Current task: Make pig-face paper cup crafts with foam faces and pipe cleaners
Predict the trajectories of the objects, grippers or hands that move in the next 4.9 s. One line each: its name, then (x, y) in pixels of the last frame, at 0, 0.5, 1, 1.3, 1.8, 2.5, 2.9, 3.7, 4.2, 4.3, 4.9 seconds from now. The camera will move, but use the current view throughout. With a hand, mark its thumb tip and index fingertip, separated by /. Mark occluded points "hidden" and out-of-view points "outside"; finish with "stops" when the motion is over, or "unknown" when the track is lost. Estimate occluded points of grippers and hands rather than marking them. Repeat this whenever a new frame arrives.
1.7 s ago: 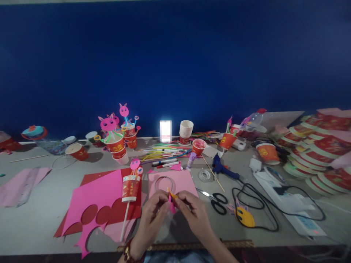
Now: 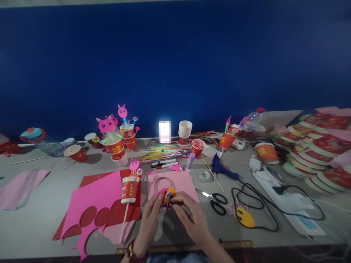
yellow and pink foam pig faces: (169, 196) (171, 197) (167, 193) (171, 195) (172, 193) (173, 195) (173, 201) (181, 195) stops
white marker with blue tip: (167, 161) (167, 161) (167, 161) (167, 161) (167, 161) (167, 161) (167, 161) (167, 161) (170, 168) (170, 169) (174, 179)
left hand: (160, 202)/(160, 196) (163, 198)/(164, 195) (166, 198)/(168, 196) (169, 198)/(167, 189) (169, 199)/(169, 192) (167, 197)/(165, 191) (167, 194)/(176, 189) (183, 199)/(184, 185) (179, 198)/(182, 189) (180, 198)/(182, 189) (163, 182)/(166, 176)
right hand: (175, 205)/(171, 205) (179, 197)/(175, 190) (179, 195)/(178, 187) (176, 196)/(177, 201) (175, 195)/(177, 203) (177, 196)/(178, 199) (200, 189)/(200, 192) (187, 171)/(185, 172) unknown

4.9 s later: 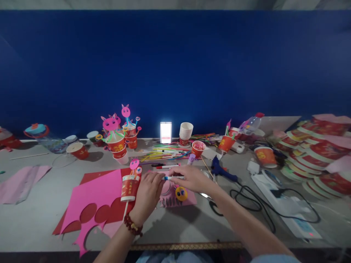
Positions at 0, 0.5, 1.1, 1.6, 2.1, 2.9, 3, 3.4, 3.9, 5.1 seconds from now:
white marker with blue tip: (174, 178) (202, 195) (232, 189) (197, 197) stops
left hand: (163, 181)/(166, 175) (185, 205)/(186, 213) (173, 205)/(175, 206) (180, 206)/(183, 202) stops
right hand: (171, 177)/(169, 176) (187, 188)/(189, 203) (219, 180)/(220, 188) (187, 191)/(189, 196) stops

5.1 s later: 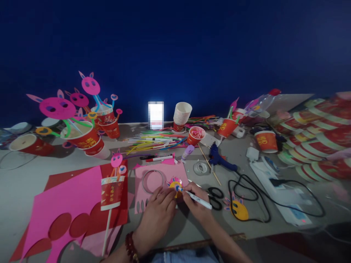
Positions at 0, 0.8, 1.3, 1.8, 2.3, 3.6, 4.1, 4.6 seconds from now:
white marker with blue tip: (196, 198) (196, 198) (197, 199) (198, 200) (196, 198) (205, 201) (214, 223) (214, 242)
left hand: (176, 205)/(179, 198) (176, 204)/(179, 198) (175, 205)/(179, 199) (175, 205)/(179, 199) (175, 205)/(179, 201) (173, 205)/(179, 200) (176, 213)/(181, 207) (179, 226)/(182, 227)
right hand: (184, 190)/(184, 196) (185, 190)/(185, 196) (185, 190)/(185, 197) (185, 192)/(186, 198) (185, 190)/(184, 196) (189, 190)/(189, 192) (194, 208)/(196, 214) (190, 223)/(190, 230)

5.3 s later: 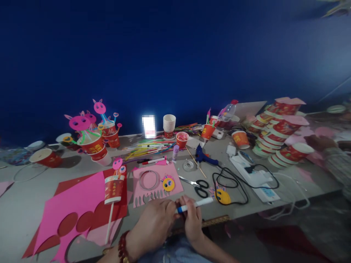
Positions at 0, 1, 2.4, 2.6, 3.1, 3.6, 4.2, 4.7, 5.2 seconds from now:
yellow and pink foam pig faces: (168, 184) (168, 185) (165, 187) (164, 188) (166, 189) stops
white marker with blue tip: (195, 205) (153, 160) stops
left hand: (173, 214)/(176, 217) (163, 183)/(165, 179) (160, 185)/(159, 185) (161, 185)/(159, 186) (164, 189)/(163, 190) (164, 190)/(162, 191) (163, 189)/(160, 192) stops
right hand: (186, 197)/(175, 207) (177, 190)/(169, 183) (171, 189)/(168, 188) (169, 188)/(167, 188) (170, 188)/(168, 189) (171, 189)/(169, 190) stops

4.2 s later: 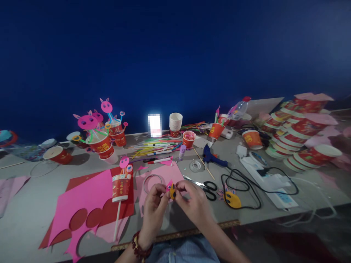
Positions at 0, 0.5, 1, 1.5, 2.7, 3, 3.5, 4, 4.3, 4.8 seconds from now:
yellow and pink foam pig faces: (172, 191) (172, 192) (172, 191) (172, 192) (172, 193) (172, 193) (170, 195) (172, 205) (170, 203) (158, 208)
small pink disc with blue heart: hidden hidden hidden hidden (164, 188) (164, 188) (166, 187) (171, 188) (169, 185) (160, 203)
left hand: (170, 190)/(167, 193) (168, 190)/(165, 193) (167, 190)/(164, 192) (167, 190)/(164, 192) (166, 190)/(163, 191) (165, 190)/(163, 191) (164, 189)/(161, 188) (169, 192)/(172, 188) (167, 189)/(169, 188) (154, 190)/(156, 192)
right hand: (180, 190)/(177, 192) (179, 189)/(178, 193) (179, 189)/(178, 193) (181, 189)/(180, 193) (180, 187)/(181, 192) (180, 187)/(182, 192) (186, 186)/(185, 189) (177, 194)/(173, 195) (175, 195)/(171, 190) (181, 187)/(180, 184)

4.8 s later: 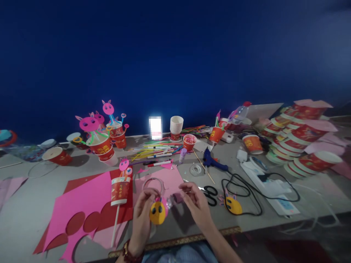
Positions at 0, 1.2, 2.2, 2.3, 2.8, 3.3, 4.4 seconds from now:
yellow and pink foam pig faces: (158, 213) (259, 231) (238, 210) stops
small pink disc with blue heart: (169, 205) (169, 205) (169, 205) (169, 205) hidden hidden (163, 185)
left hand: (154, 193)/(156, 196) (235, 218)/(240, 221) (247, 234)/(233, 216) (243, 233)/(233, 215) (157, 201)/(162, 197) (155, 197)/(160, 192) (153, 177)/(156, 177)
right hand: (182, 191)/(180, 188) (261, 230)/(256, 223) unknown

